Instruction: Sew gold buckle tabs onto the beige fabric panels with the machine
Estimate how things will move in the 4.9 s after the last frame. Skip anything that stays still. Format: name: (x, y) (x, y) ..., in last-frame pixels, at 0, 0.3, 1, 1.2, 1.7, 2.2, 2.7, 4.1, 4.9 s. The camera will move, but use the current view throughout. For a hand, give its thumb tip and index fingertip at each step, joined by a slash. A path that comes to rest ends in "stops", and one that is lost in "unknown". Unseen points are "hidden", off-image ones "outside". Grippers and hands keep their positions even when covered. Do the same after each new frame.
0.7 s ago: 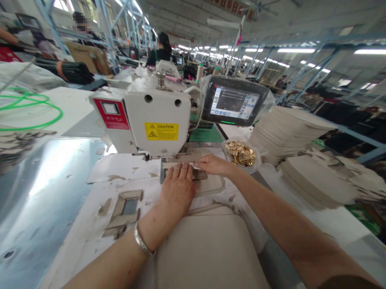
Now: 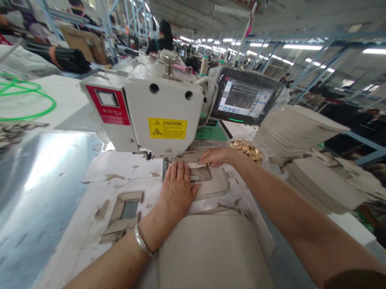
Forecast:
left hand: (196, 184)/(187, 165) (195, 184)/(182, 165) (194, 181)/(186, 171) (194, 180)/(187, 171) (193, 181)/(187, 172) (193, 181)/(187, 172) (193, 181)/(187, 172) (197, 179)/(196, 171) (187, 181)/(181, 173)
right hand: (196, 165)/(203, 165) (196, 166)/(204, 166) (203, 165)/(212, 166) (202, 165)/(212, 165) (202, 168)/(214, 167) (206, 166)/(212, 166) (207, 162)/(212, 160) (203, 167)/(212, 164) (209, 165)/(213, 166)

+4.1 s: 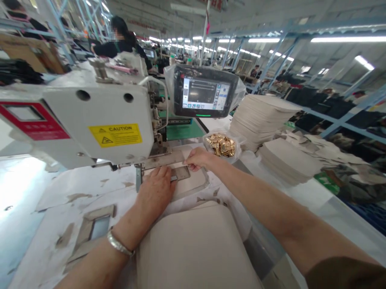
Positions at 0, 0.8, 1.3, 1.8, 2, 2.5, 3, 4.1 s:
beige fabric panel: (181, 174) (181, 174) (173, 173) (153, 179) (140, 182) (135, 180) (158, 174) (172, 174)
beige fabric tab: (175, 166) (168, 167) (167, 167) (148, 173) (137, 175) (132, 173) (155, 167) (166, 166)
gold buckle: (186, 163) (186, 164) (186, 164) (169, 168) (159, 170) (154, 167) (177, 164) (186, 163)
left hand: (174, 180)/(172, 172) (164, 184)/(156, 178) (159, 186)/(151, 181) (137, 191)/(125, 191) (124, 194)/(111, 196) (117, 191)/(107, 191) (133, 191)/(134, 185) (199, 219)/(196, 206)
right hand: (180, 167)/(188, 162) (186, 164)/(189, 164) (185, 164)/(188, 166) (170, 168)/(172, 171) (160, 171)/(162, 173) (154, 168)/(156, 170) (176, 164)/(177, 165) (186, 164)/(188, 165)

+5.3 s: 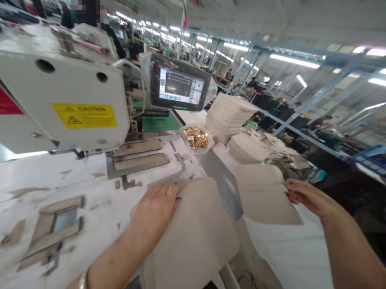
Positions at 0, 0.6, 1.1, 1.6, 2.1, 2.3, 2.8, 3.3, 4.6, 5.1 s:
beige fabric panel: (192, 233) (207, 204) (161, 164) (147, 162) (145, 162) (145, 161) (147, 159) (147, 159) (152, 159) (152, 159)
gold buckle: hidden hidden hidden hidden hidden hidden hidden hidden (192, 134) (178, 143)
left hand: (177, 198)/(174, 199) (170, 198)/(174, 184) (156, 210)/(148, 193) (147, 205)/(135, 189) (144, 196)/(143, 194) (145, 197)/(143, 197) (144, 197)/(143, 196) (143, 199)/(142, 196) outside unknown
right hand: (280, 185)/(282, 189) (213, 173)/(209, 174) (175, 146)/(173, 147) (160, 142)/(160, 142) (180, 174)/(175, 169) (181, 178)/(176, 172) (181, 174)/(176, 171) (175, 168)/(175, 165) (189, 135)/(190, 135) (180, 141)/(178, 140)

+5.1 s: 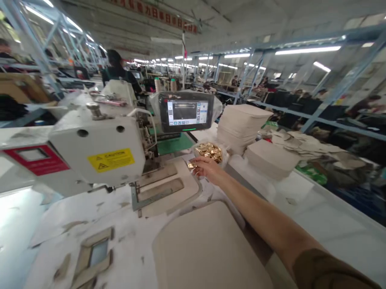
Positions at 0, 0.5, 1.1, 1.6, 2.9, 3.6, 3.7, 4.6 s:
gold buckle: (191, 165) (191, 178) (180, 185) (180, 176) (178, 175) (178, 171) (178, 171) (179, 175)
beige fabric tab: hidden hidden (176, 184) (174, 180) (170, 178) stops
right hand: (192, 163)/(190, 162) (188, 174)/(186, 176) (186, 188)/(175, 183) (177, 177)/(182, 179) (176, 179)/(184, 177) (177, 176)/(180, 175) unknown

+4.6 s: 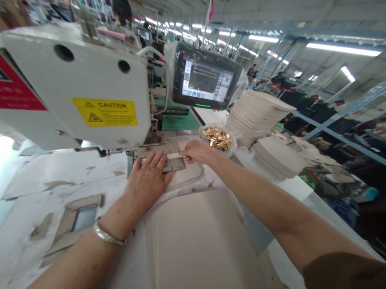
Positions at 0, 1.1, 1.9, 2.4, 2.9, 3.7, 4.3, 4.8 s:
beige fabric panel: (176, 166) (176, 166) (163, 162) (134, 169) (118, 168) (161, 160) (168, 164) (213, 137)
gold buckle: (183, 154) (183, 155) (177, 155) (157, 160) (145, 155) (180, 151) (183, 155) (224, 132)
beige fabric tab: (173, 156) (169, 157) (157, 159) (132, 163) (120, 161) (160, 154) (162, 158) (202, 139)
left hand: (170, 172)/(165, 157) (172, 175)/(163, 163) (150, 177)/(138, 173) (120, 184)/(106, 180) (107, 182)/(91, 177) (141, 180)/(138, 166) (154, 192)/(157, 185) (171, 199)/(173, 192)
right hand: (180, 154)/(184, 153) (180, 157)/(183, 155) (177, 157)/(182, 158) (157, 161)/(160, 163) (145, 160)/(148, 161) (178, 154)/(182, 154) (179, 157)/(183, 157) (220, 135)/(224, 135)

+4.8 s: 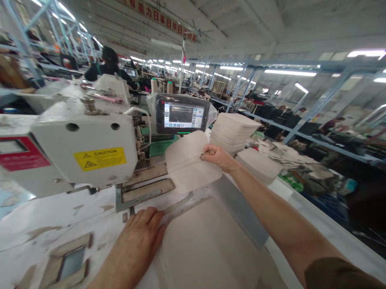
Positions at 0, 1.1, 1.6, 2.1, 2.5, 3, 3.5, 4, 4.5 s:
beige fabric panel: (192, 162) (276, 216) hidden hidden hidden hidden hidden hidden hidden
beige fabric panel: (211, 247) (216, 258) (212, 240) (170, 195) (156, 190) stops
left hand: (162, 225)/(164, 218) (182, 229)/(187, 234) (173, 220)/(178, 216) (163, 243)/(160, 218) (154, 243)/(146, 218) (151, 231)/(149, 222) (151, 237)/(152, 221) (150, 236)/(150, 221) (150, 236)/(153, 227)
right hand: (200, 158)/(204, 156) (229, 207)/(225, 194) (216, 196)/(217, 202) (179, 165)/(182, 170) (172, 163)/(173, 166) (181, 180)/(178, 172) (189, 204)/(185, 198) (184, 213)/(178, 201) (183, 212)/(181, 203)

